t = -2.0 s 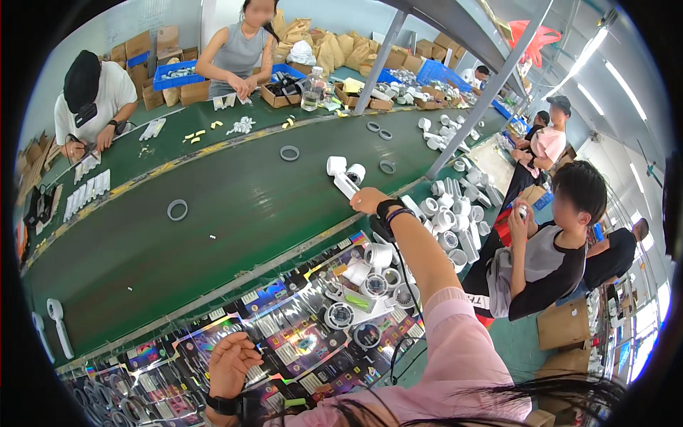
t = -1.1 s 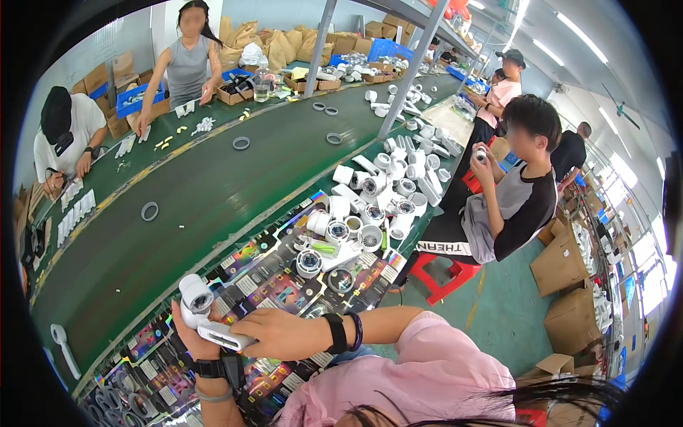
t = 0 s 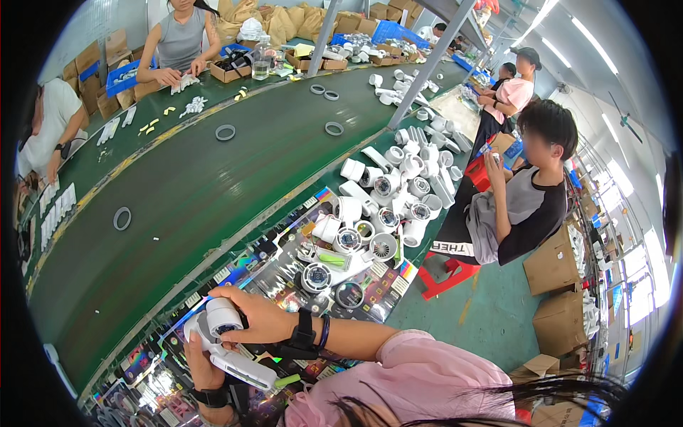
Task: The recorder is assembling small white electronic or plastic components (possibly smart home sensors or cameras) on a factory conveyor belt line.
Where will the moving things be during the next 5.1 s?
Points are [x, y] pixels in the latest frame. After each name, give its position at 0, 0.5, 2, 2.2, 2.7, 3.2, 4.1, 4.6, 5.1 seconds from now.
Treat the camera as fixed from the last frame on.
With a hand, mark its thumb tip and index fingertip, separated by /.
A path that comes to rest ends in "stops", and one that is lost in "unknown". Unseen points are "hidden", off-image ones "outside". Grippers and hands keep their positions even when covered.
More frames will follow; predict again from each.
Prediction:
white handheld fan: [227, 347] [226, 353] [232, 359] [231, 356] [236, 360] [235, 360] [243, 361] [247, 354] [246, 321]
left hand: [188, 330]/[207, 321] [182, 328]/[212, 320] [198, 326]/[218, 315] [195, 329]/[215, 317] [203, 325]/[219, 314] [206, 327]/[224, 317] [207, 327]/[231, 321] [213, 324]/[231, 314] [255, 326]/[252, 305]
right hand: [228, 337]/[213, 293] [228, 341]/[210, 304] [233, 356]/[209, 306] [230, 355]/[206, 313] [243, 361]/[207, 313] [235, 344]/[209, 313] [230, 337]/[211, 317] [239, 347]/[216, 309] [243, 307]/[235, 275]

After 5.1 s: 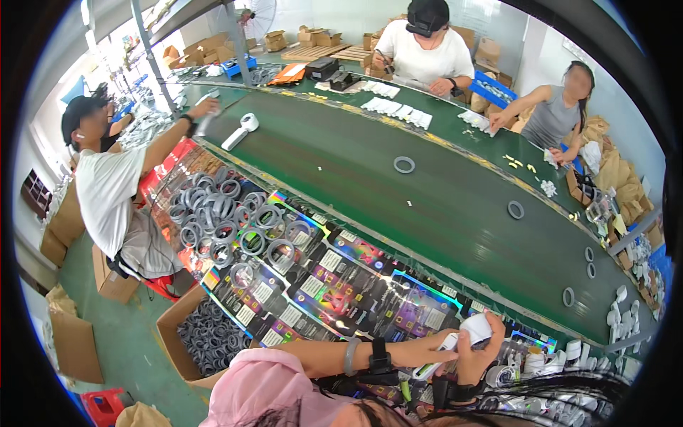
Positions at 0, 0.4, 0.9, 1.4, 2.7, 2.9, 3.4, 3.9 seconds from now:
white handheld fan: [455, 343] [462, 340] [457, 272] [445, 214] [444, 205] stops
gray plastic ring: [403, 164] [403, 164] [403, 164] [403, 164] [403, 164] [393, 152] [480, 157] [499, 194]
left hand: [458, 352]/[465, 340] [449, 360]/[458, 339] [441, 283]/[446, 279] [434, 216]/[422, 233] [368, 161]/[370, 154] [364, 165]/[366, 160] [447, 157]/[447, 153] [467, 198]/[468, 194]
right hand: [463, 334]/[488, 318] [469, 330]/[494, 317] [474, 324]/[491, 309] [469, 324]/[478, 315] [466, 325]/[471, 317] stops

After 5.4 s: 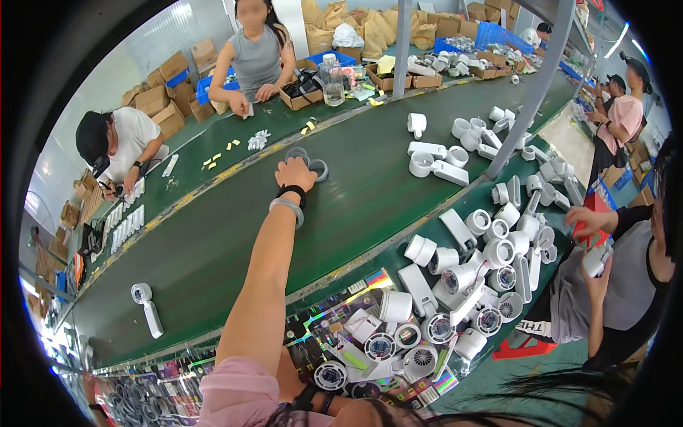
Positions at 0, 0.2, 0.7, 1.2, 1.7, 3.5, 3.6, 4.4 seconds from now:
pair of gray plastic rings: [307, 164] [307, 184] [210, 262] [96, 374] [104, 407] hidden hidden hidden
left hand: [314, 172]/[302, 162] [299, 195]/[289, 184] [229, 248]/[225, 234] [99, 358]/[92, 350] [107, 398]/[104, 397] [256, 362]/[267, 368] stops
right hand: [258, 357]/[254, 345] [253, 361]/[247, 349] [260, 362]/[252, 358] [268, 351]/[260, 349] [272, 349]/[268, 347] [272, 357]/[264, 355] [272, 357]/[264, 355] unknown

